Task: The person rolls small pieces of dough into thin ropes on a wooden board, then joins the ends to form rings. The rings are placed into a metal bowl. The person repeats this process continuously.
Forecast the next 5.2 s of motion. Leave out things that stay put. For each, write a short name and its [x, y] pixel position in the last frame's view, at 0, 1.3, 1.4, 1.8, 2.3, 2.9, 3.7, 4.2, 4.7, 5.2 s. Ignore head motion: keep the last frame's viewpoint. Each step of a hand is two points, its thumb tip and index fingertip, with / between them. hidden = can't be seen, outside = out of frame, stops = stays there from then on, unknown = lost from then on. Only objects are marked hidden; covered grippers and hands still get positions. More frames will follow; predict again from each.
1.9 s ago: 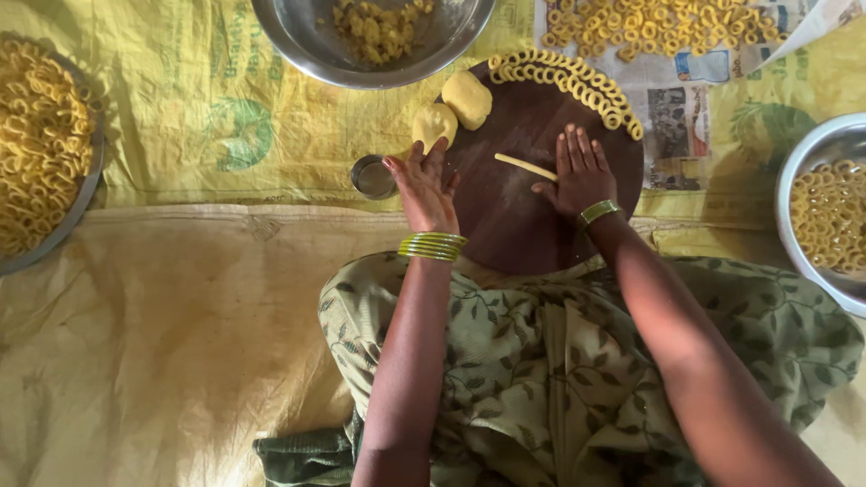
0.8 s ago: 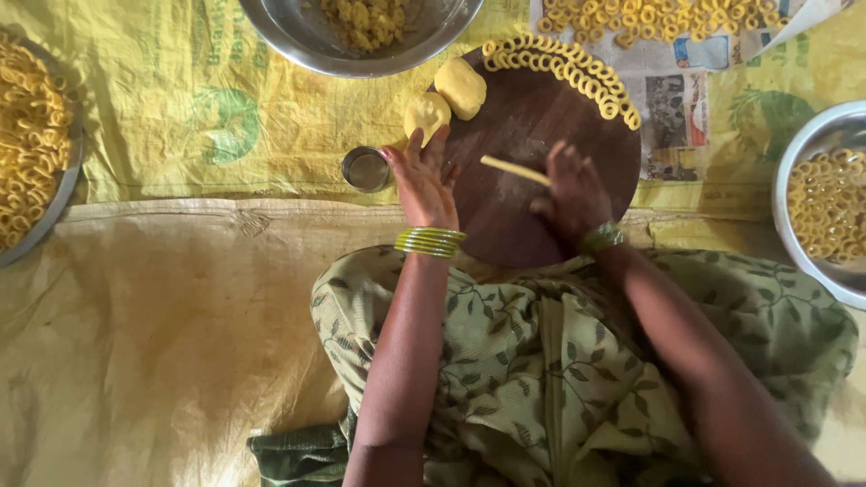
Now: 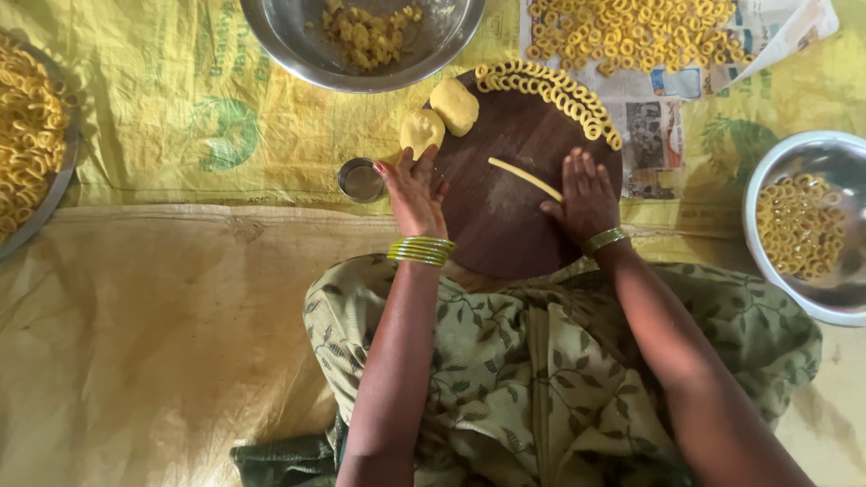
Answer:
thin yellow dough rope: [533, 180] [514, 197] [530, 185] [508, 202] [502, 201] [515, 173] [497, 182] [495, 164] [508, 199] [523, 215]
left hand: [377, 163]/[407, 147] [373, 164]/[405, 144] [374, 165]/[405, 146] [371, 166]/[403, 145] [371, 165]/[404, 145] [367, 160]/[408, 138] stops
right hand: [537, 206]/[566, 158] [520, 255]/[544, 212] [537, 230]/[567, 189] [511, 270]/[532, 221] [498, 189]/[532, 143] [504, 159]/[538, 114] [488, 195]/[507, 147] [490, 167]/[520, 120] [459, 214]/[480, 167] [450, 220]/[464, 173]

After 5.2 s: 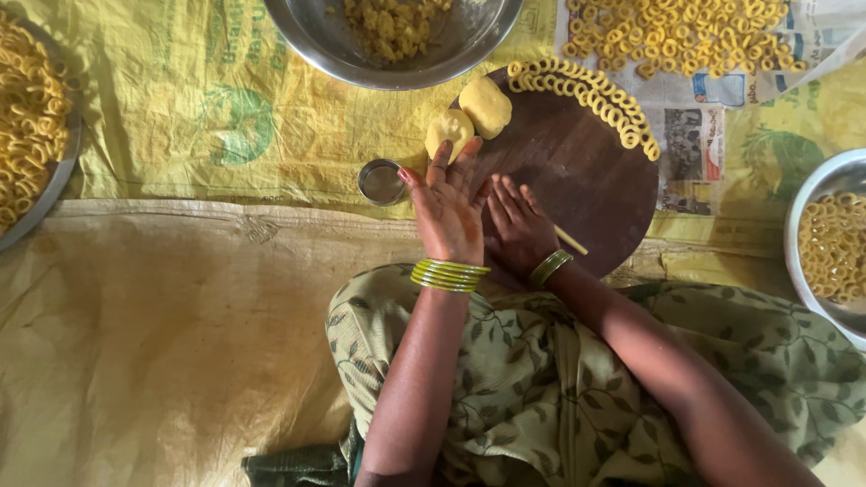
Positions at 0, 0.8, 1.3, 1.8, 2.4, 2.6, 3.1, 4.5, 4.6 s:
thin yellow dough rope: [558, 231] [561, 244] [563, 251] [542, 199] [549, 208] [534, 217] [550, 223] [552, 227] [557, 229]
left hand: [401, 175]/[447, 143] [407, 183]/[454, 152] [406, 182]/[453, 152] [406, 180]/[454, 149] [407, 179]/[450, 149] [405, 181]/[449, 150] [413, 192]/[448, 163] [421, 194]/[439, 169] [419, 194]/[437, 169]
right hand: [481, 233]/[497, 185] [498, 207]/[517, 156] [483, 239]/[496, 195] [515, 226]/[537, 175] [507, 232]/[538, 180] [495, 253]/[524, 200] [519, 264]/[544, 212] [564, 258]/[595, 214] [584, 242]/[621, 203]

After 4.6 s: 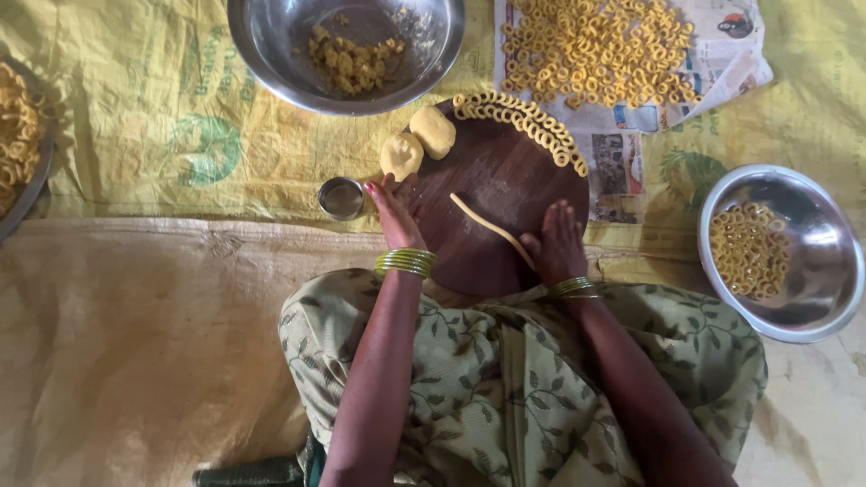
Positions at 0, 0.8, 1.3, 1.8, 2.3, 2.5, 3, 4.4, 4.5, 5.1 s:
thin yellow dough rope: [497, 230] [499, 235] [486, 218] [497, 218] [480, 225] [471, 238] [471, 222] [491, 230] [491, 246] [489, 225]
left hand: [365, 184]/[386, 171] [492, 240]/[499, 217] [480, 219]/[476, 214] [472, 204]/[460, 200] [428, 179]/[422, 167] [409, 165]/[405, 158] [403, 163]/[399, 155] [379, 176]/[389, 171] [380, 175]/[386, 172] [369, 171]/[381, 168]
right hand: [520, 240]/[549, 206] [502, 237]/[500, 231] [529, 227]/[530, 215] [548, 204]/[541, 199] [474, 243]/[491, 199] [465, 274]/[485, 225] [446, 247]/[455, 197] [449, 269]/[456, 220] [452, 289]/[454, 242] [444, 265]/[449, 216]

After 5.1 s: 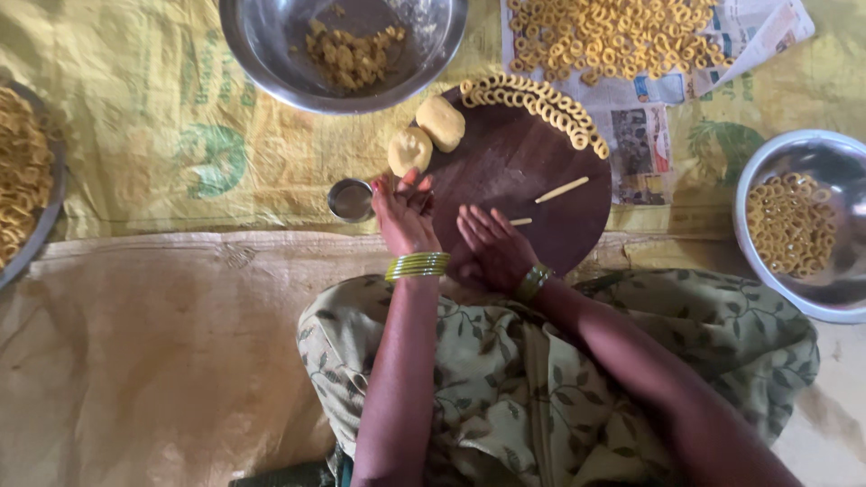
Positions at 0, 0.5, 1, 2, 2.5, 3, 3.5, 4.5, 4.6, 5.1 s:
thin yellow dough rope: [505, 225] [495, 253] [500, 245] [498, 235] [505, 250] [499, 228] [491, 218] [504, 252] [499, 247] [506, 241]
left hand: [373, 182]/[386, 175] [373, 186]/[391, 170] [376, 191]/[397, 173] [375, 190]/[396, 174] [377, 193]/[398, 174] [367, 197]/[389, 181] [367, 198]/[384, 186] [380, 194]/[401, 180] stops
right hand: [459, 270]/[462, 217] [497, 298]/[488, 246] [488, 279]/[488, 231] [500, 278]/[493, 230] [498, 305]/[490, 252] [483, 268]/[487, 213] [473, 240]/[482, 187] [514, 303]/[506, 253] [510, 300]/[504, 248] [517, 289]/[511, 237]

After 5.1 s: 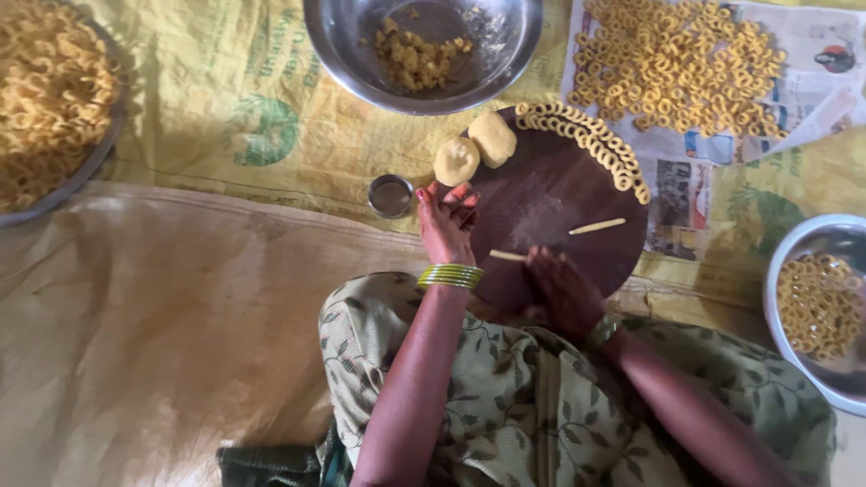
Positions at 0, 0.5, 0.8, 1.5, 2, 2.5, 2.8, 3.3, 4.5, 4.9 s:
thin yellow dough rope: [526, 258] [542, 236] [527, 266] [527, 266] [534, 240] [532, 261] [537, 237] [536, 242] [541, 264] [551, 267]
short yellow dough rope: [597, 226] [597, 226] [597, 226] [581, 194] [585, 201] stops
left hand: [417, 191]/[437, 183] [409, 197]/[425, 189] [414, 194]/[432, 186] [408, 195]/[427, 185] [408, 196]/[429, 185] [413, 195]/[436, 185] [406, 196]/[425, 188] [415, 194]/[432, 188] [415, 199]/[434, 192] [411, 205]/[425, 201]
right hand: [529, 307]/[532, 256] [528, 263]/[545, 213] [548, 298]/[554, 257] [575, 221]/[574, 194] [535, 271]/[553, 222] [537, 310]/[548, 259] [538, 267]/[555, 218] [538, 275]/[554, 227] [551, 304]/[572, 257] [563, 313]/[588, 266]

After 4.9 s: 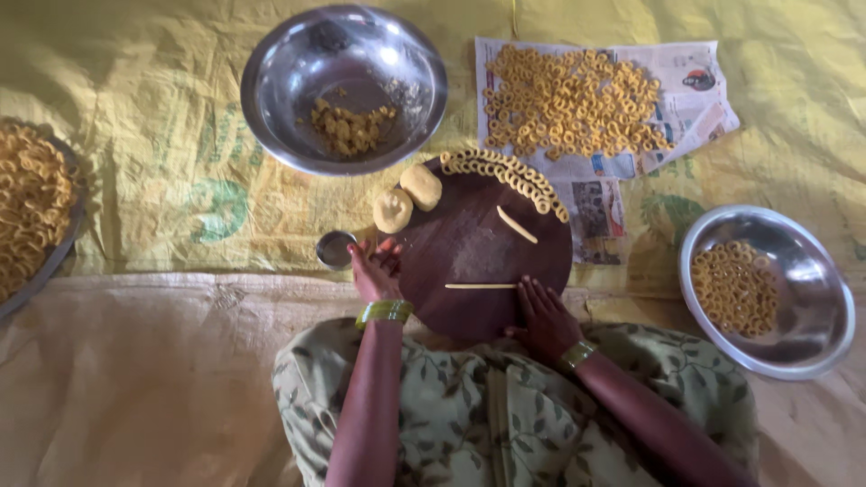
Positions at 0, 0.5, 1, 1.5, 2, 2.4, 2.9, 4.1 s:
thin yellow dough rope: [487, 285] [499, 257] [495, 259] [490, 261] [478, 269] [480, 256] stops
left hand: [348, 244]/[365, 241] [357, 249]/[373, 247] [364, 248]/[376, 249] [434, 267]/[424, 265] [514, 372]/[498, 356] [523, 376]/[498, 355] [528, 371]/[503, 354] [530, 375]/[520, 366]
right hand: [506, 327]/[521, 280] [523, 278]/[540, 235] [517, 299]/[526, 256] [509, 300]/[517, 256] [509, 300]/[514, 256] [486, 291]/[489, 245] [478, 280]/[483, 236] [469, 289]/[471, 245]

